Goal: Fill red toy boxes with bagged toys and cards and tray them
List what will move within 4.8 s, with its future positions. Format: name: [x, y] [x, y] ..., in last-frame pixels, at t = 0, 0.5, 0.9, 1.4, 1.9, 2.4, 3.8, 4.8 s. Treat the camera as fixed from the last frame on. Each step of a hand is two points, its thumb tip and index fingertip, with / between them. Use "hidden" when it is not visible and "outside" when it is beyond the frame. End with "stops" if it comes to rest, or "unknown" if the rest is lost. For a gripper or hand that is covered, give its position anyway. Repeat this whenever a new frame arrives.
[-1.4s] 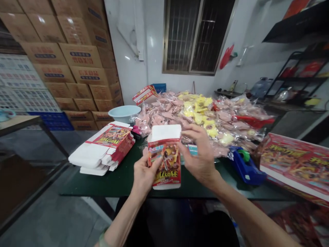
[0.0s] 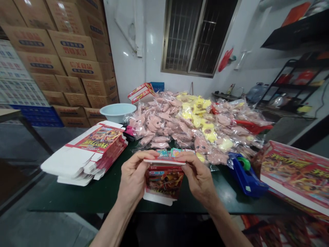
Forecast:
red printed toy box: [164, 180] [167, 183] [167, 183] [168, 186] [167, 182] [166, 181] [163, 178] [169, 184]
left hand: [153, 158]/[153, 159] [159, 168]/[161, 164] [160, 166]/[162, 164] [161, 174]/[165, 175] [162, 185]/[165, 174] [163, 180]/[151, 161] [166, 177]/[152, 161] [166, 185]/[167, 172]
right hand: [185, 165]/[179, 162] [184, 167]/[180, 167] [184, 169]/[179, 167] [187, 177]/[181, 175] [183, 184]/[181, 173] [265, 174]/[263, 179] [261, 184]/[260, 184] [174, 180]/[177, 199]

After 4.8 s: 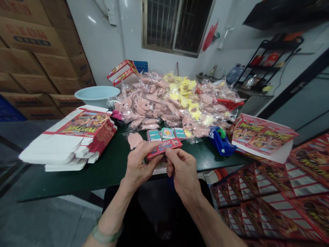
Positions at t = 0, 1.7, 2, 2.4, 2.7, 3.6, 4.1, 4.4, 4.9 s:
red printed toy box: [163, 152] hidden hidden [165, 155] [164, 158] [165, 159] [164, 161] [163, 158] [128, 159]
bagged yellow toy: hidden hidden [204, 96] [193, 120] [183, 137] [167, 145] [161, 148] hidden hidden

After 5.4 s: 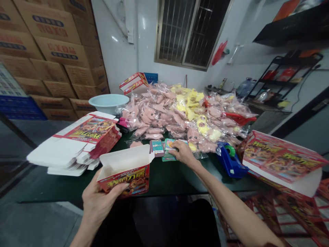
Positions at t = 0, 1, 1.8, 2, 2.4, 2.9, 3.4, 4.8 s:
red printed toy box: [126, 173] [126, 174] [124, 173] [125, 174] [147, 175] [152, 176] [146, 174] [154, 174]
colorful printed cards: hidden [183, 145] [183, 145] [183, 145] [204, 133] [145, 166] hidden hidden
left hand: [124, 180]/[114, 180] [122, 180]/[117, 176] [122, 181]/[117, 180] [123, 182]/[118, 181] [140, 183]/[135, 175] [148, 186]/[137, 164] [147, 187]/[134, 162] [134, 164]/[138, 169]
right hand: [169, 151]/[170, 149] [195, 139]/[184, 139] [186, 148]/[185, 151] [186, 147]/[186, 151] [209, 131]/[215, 122] [166, 169]/[162, 172] [146, 182]/[150, 172] [172, 174]/[170, 167]

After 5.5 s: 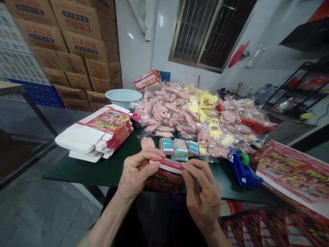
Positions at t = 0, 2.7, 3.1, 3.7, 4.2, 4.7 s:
red printed toy box: [166, 174] hidden hidden [174, 164] stops
right hand: [188, 173]/[181, 167] [257, 176]/[256, 174] [255, 183]/[255, 186] [187, 165]/[198, 153] [182, 162]/[191, 154] [185, 160]/[191, 154]

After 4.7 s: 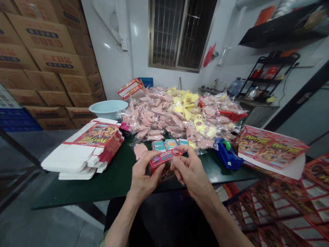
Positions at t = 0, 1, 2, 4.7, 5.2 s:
red printed toy box: [91, 137] [91, 137] [91, 137] [91, 137] [83, 145]
left hand: [162, 164]/[161, 154] [161, 163]/[162, 149] [170, 167]/[164, 157] [92, 156]/[92, 147] [88, 164]/[89, 153]
right hand: [173, 157]/[178, 150] [168, 163]/[180, 153] [171, 154]/[171, 158] [142, 126]/[138, 124] [94, 124]/[100, 122]

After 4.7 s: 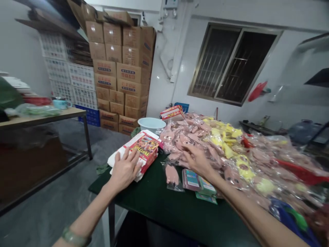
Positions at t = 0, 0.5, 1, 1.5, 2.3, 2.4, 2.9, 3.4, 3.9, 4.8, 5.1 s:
red printed toy box: [140, 150] [135, 150] [192, 187] [198, 178] [199, 187] [200, 187] [206, 190] [210, 192] [212, 196] [215, 197] [214, 194]
left hand: [139, 162]/[139, 154] [135, 168]/[138, 159] [184, 190]/[173, 168] [194, 186]/[189, 177] [192, 193]/[186, 178] [191, 188]/[181, 166] [193, 173]/[193, 168] [194, 178]/[201, 180] [205, 184]/[204, 176] [201, 192]/[213, 187] [203, 194]/[214, 189]
right hand: [185, 150]/[180, 146] [146, 136]/[150, 135] [197, 179]/[206, 182] [230, 176]/[238, 172] [216, 186]/[214, 175] [217, 188]/[214, 178] [225, 183]/[223, 174] [230, 189]/[223, 183] [227, 188]/[222, 180] [228, 192]/[221, 184] [227, 195]/[221, 184]

